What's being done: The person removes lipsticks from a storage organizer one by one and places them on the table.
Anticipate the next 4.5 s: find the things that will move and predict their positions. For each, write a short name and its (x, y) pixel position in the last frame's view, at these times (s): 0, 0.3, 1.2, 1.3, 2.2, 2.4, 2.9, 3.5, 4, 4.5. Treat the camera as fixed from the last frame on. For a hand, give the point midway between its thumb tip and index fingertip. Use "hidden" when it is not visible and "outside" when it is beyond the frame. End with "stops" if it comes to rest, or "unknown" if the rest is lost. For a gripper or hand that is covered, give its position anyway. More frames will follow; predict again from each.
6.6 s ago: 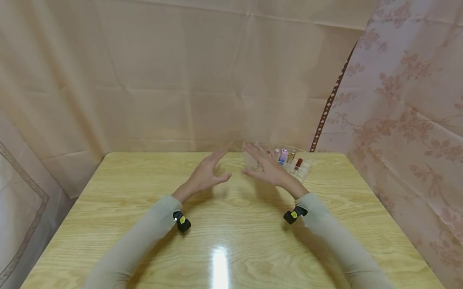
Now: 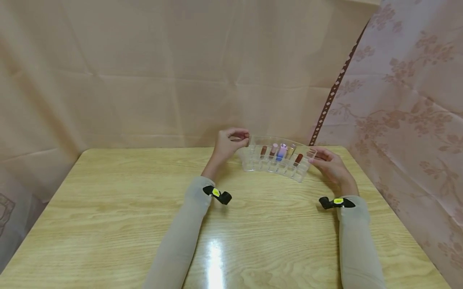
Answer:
reddish-brown lipstick: (247, 140) (239, 137) (230, 142) (230, 142) (228, 149) stops
left hand: (249, 136) (242, 132) (232, 137) (232, 138) (230, 143) stops

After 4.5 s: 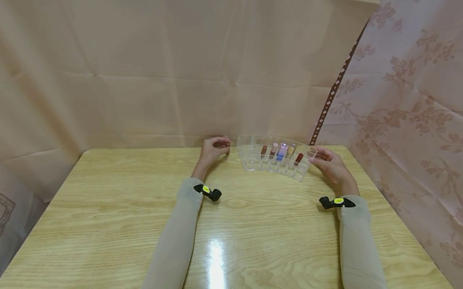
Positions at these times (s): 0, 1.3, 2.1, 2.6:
left hand: (230, 145) (230, 141) (237, 132) (251, 132)

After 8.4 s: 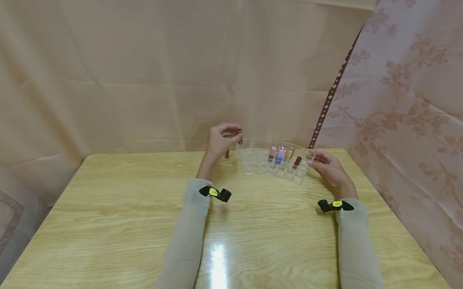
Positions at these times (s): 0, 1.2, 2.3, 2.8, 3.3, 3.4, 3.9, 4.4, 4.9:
reddish-brown lipstick: (240, 139) (221, 143) (220, 150) (221, 152) stops
left hand: (242, 132) (223, 136) (223, 144) (225, 146) stops

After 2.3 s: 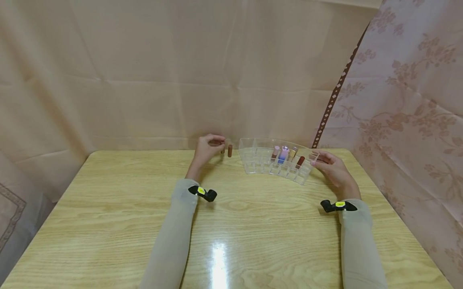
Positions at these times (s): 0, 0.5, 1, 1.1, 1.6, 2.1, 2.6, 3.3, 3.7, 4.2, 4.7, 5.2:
left hand: (225, 142) (227, 145) (227, 146) (227, 146) (227, 146) (227, 147) (227, 147) (227, 146) (230, 142) (237, 136) (252, 132) (267, 138)

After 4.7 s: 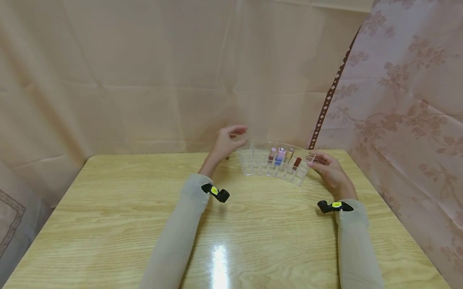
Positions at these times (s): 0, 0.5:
left hand: (248, 134) (263, 140)

